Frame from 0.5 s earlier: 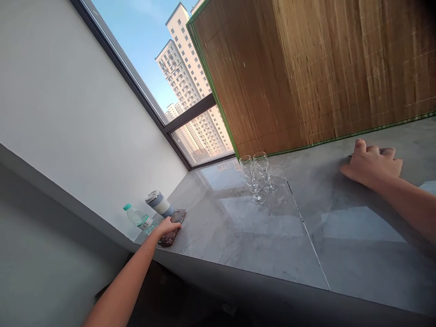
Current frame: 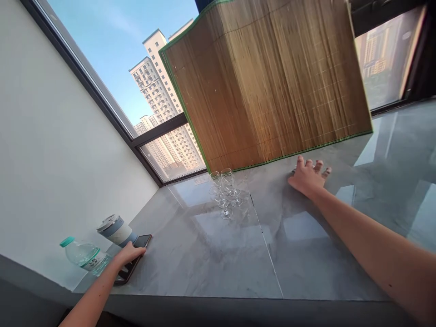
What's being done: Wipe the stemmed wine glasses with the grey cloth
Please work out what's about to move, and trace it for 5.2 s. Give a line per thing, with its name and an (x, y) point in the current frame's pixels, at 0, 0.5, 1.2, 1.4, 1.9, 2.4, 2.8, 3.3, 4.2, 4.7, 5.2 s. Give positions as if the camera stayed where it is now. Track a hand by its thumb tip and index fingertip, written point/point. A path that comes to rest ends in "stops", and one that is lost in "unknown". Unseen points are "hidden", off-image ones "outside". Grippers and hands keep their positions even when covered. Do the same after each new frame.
grey cloth: (293, 174) (286, 174) (272, 179) (270, 179) (261, 173) (260, 175) (256, 171) (261, 176) (265, 184) (276, 168) (260, 189)
clear stemmed wine glass: (223, 201) (223, 201) (220, 196) (225, 196) (253, 184) (247, 185) (255, 187) (261, 187) (264, 190) (254, 183) (250, 183)
right hand: (294, 172)/(300, 157) (290, 178)/(291, 158) (280, 182)/(275, 158) (277, 181)/(273, 157) (266, 176)/(269, 156) (262, 181)/(262, 160) (264, 175)/(254, 155) (261, 175)/(254, 162) (260, 166)/(257, 171) (288, 152)/(280, 157) (257, 191)/(254, 177)

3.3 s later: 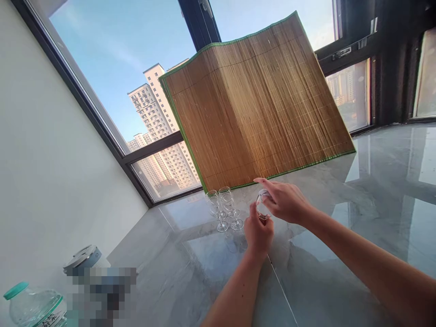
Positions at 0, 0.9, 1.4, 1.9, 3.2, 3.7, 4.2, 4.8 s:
grey cloth: (264, 197) (269, 206) (278, 188) (263, 210) (298, 189) (258, 206) (268, 191) (261, 203)
clear stemmed wine glass: (264, 208) (267, 212) (256, 204) (253, 204) (284, 185) stops
clear stemmed wine glass: (232, 213) (232, 213) (232, 213) (232, 213) (233, 212) (241, 209) (249, 206) (246, 209)
right hand: (265, 196)/(255, 181) (263, 186)/(259, 191) (290, 172)/(281, 176) (261, 213)/(256, 197) (291, 180)/(305, 166) (253, 209)/(250, 195) (263, 193)/(261, 178) (264, 205)/(252, 182)

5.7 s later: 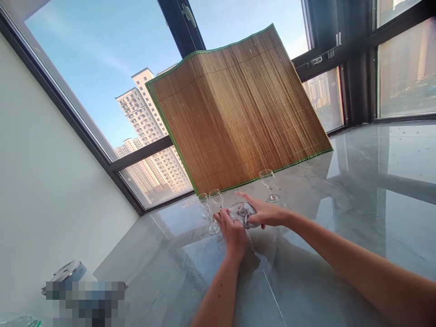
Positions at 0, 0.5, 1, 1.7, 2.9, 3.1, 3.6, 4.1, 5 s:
grey cloth: (247, 216) (253, 207) (253, 198) (248, 212) (259, 201) (260, 203) (250, 212) (250, 210) (246, 200)
clear stemmed wine glass: (237, 213) (237, 214) (230, 210) (236, 207) (252, 191) stops
clear stemmed wine glass: (211, 218) (211, 218) (211, 218) (211, 218) (208, 216) (208, 215) (216, 208) (220, 209) (234, 210)
left hand: (232, 223)/(231, 213) (241, 220)/(240, 217) (235, 213)/(234, 208) (243, 213)/(246, 205) (215, 216)/(201, 214) (216, 217)/(203, 214) (225, 216)/(216, 208) (229, 217)/(222, 207) (237, 219)/(230, 205)
right hand: (252, 222)/(236, 193) (251, 210)/(240, 195) (250, 200)/(249, 187) (245, 220)/(239, 201) (258, 204)/(262, 189) (257, 206)/(263, 195) (253, 217)/(252, 209) (253, 214)/(250, 206) (246, 205)/(242, 189)

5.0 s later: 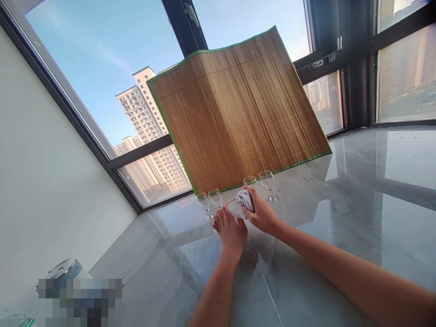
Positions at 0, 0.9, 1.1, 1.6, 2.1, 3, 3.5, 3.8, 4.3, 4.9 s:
grey cloth: (245, 201) (243, 211) (243, 211) (243, 211) (248, 220) (251, 194) (239, 235) (242, 240) (251, 229) (263, 218)
clear stemmed wine glass: (233, 210) (232, 212) (232, 212) (233, 211) (233, 215) (236, 209) (231, 218) (243, 213) (253, 208) (273, 192)
left hand: (236, 220)/(229, 205) (237, 222)/(232, 205) (236, 221)/(231, 205) (236, 221)/(232, 205) (236, 223)/(236, 207) (247, 211)/(238, 203) (218, 216)/(217, 211) (224, 216)/(225, 210) (230, 217)/(230, 209) (228, 215)/(225, 213)
right hand: (245, 206)/(242, 190) (248, 211)/(235, 193) (245, 204)/(233, 193) (244, 203)/(241, 189) (240, 209)/(232, 195) (254, 183)/(251, 168) (235, 223)/(227, 223) (243, 232)/(233, 227) (255, 223)/(252, 221) (266, 212)/(263, 209)

